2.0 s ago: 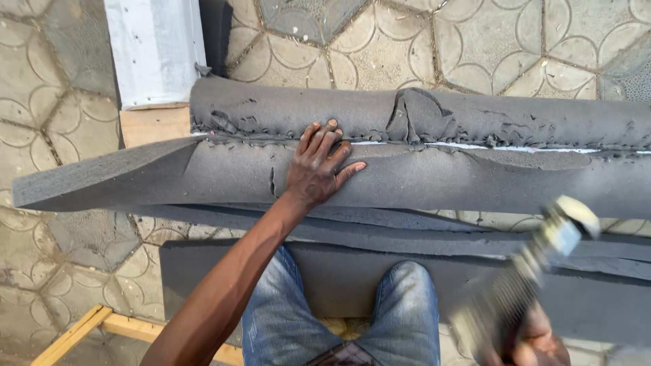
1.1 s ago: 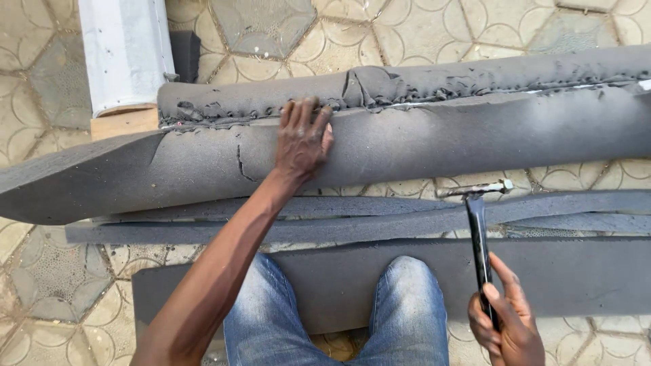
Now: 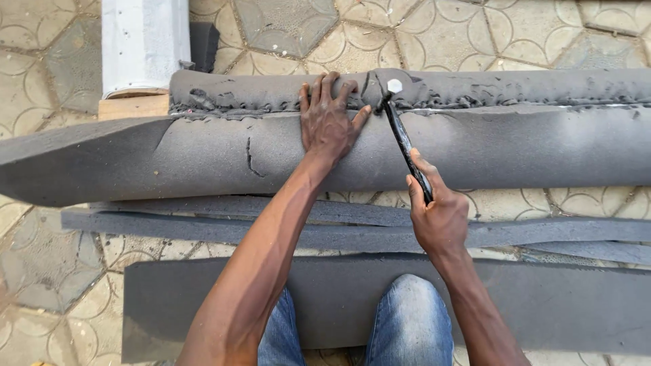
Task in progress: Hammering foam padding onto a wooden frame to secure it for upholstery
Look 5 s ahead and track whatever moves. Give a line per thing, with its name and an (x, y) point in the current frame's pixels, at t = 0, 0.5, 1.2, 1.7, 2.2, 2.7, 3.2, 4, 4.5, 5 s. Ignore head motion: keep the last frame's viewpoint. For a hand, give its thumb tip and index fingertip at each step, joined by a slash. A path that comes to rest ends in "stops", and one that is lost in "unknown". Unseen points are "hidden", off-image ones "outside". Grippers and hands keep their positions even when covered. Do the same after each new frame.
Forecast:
black-handled hammer with a bolt head: (404, 142) (435, 148) (410, 143) (454, 124) (444, 156) (509, 266) (544, 319) (389, 145) (400, 147) (585, 305)
left hand: (368, 112)/(352, 93) (368, 111)/(353, 86) (359, 103)/(350, 86) (357, 104)/(349, 91) (364, 102)/(349, 88) (362, 102)/(342, 108) (355, 107)/(339, 96) (353, 109)/(337, 111) (352, 104)/(339, 112) (362, 111)/(329, 101)
right hand: (414, 180)/(416, 155) (435, 194)/(452, 159) (423, 195)/(431, 165) (447, 181)/(470, 156) (450, 218)/(458, 176) (513, 331)/(508, 289) (519, 348)/(509, 335) (407, 184)/(409, 157) (410, 190)/(417, 160) (530, 314)/(504, 315)

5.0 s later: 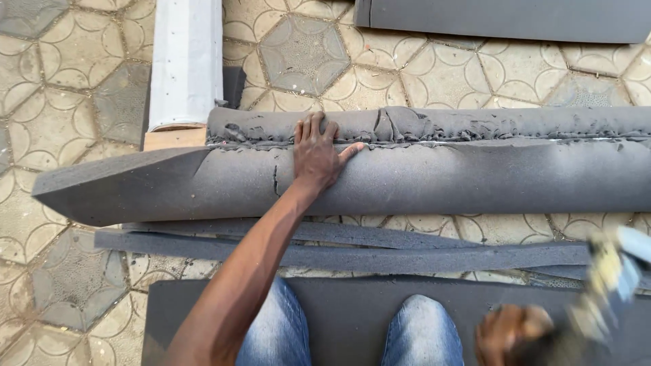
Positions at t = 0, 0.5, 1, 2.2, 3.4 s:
black-handled hammer with a bolt head: (580, 320) (400, 167) (390, 170) (406, 174) (505, 292)
left hand: (364, 144)/(335, 135) (355, 139)/(343, 122) (353, 141)/(343, 121) (347, 139)/(326, 138) (346, 147)/(323, 137)
right hand: (529, 331)/(505, 333) (409, 210)/(412, 185) (398, 216)/(403, 193) (422, 234)/(427, 197) (504, 336)/(486, 300)

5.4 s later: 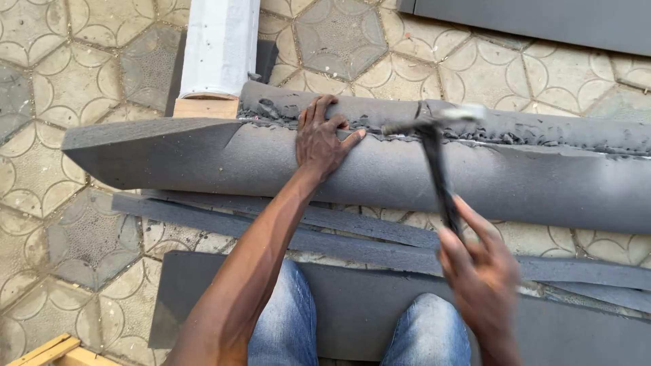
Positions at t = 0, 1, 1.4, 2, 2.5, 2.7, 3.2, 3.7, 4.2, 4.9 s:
black-handled hammer with a bolt head: (440, 178) (427, 176) (572, 316) (380, 156) (427, 157) (485, 246) (395, 161) (420, 139) (445, 210) (384, 160)
left hand: (365, 133)/(344, 134) (359, 128)/(337, 132) (357, 131)/(333, 129) (353, 132)/(335, 128) (349, 129)/(338, 132) (351, 131)/(339, 137) (348, 129)/(329, 130) (346, 125)/(330, 131) (343, 124)/(332, 130) (339, 129)/(314, 102)
right hand: (453, 245)/(460, 207) (447, 243)/(439, 200) (528, 344)/(502, 292) (396, 194)/(396, 170) (425, 213)/(434, 177) (503, 306)/(482, 256) (407, 207)/(415, 176) (421, 196)/(435, 169) (467, 271)/(449, 227) (395, 202)/(400, 174)

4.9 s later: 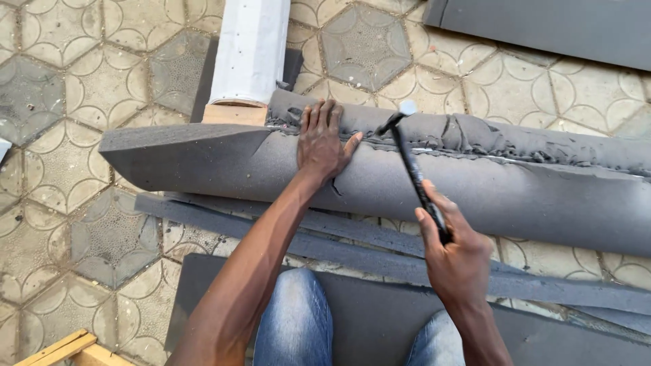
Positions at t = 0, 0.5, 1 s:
black-handled hammer with a bolt head: (412, 168) (471, 163) (477, 250)
right hand: (421, 210)/(427, 182) (431, 218)/(448, 200) (477, 303)/(492, 272)

